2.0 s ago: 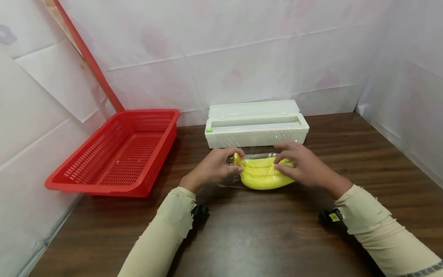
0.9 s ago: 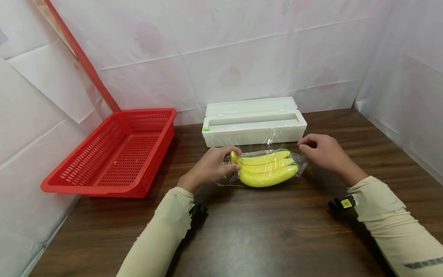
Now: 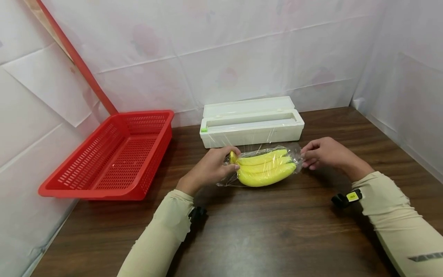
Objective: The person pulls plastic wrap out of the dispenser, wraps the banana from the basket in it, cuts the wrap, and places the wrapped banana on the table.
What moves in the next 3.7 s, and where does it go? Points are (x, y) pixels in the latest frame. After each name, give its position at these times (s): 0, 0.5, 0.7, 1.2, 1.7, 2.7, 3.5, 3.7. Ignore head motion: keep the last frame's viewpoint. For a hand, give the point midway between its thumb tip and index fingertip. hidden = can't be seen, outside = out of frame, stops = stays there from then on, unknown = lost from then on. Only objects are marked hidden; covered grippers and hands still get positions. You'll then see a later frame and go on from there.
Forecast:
right hand: (296, 155) (292, 148) (288, 152) (286, 155) (283, 155) (280, 161) (291, 144) (296, 143)

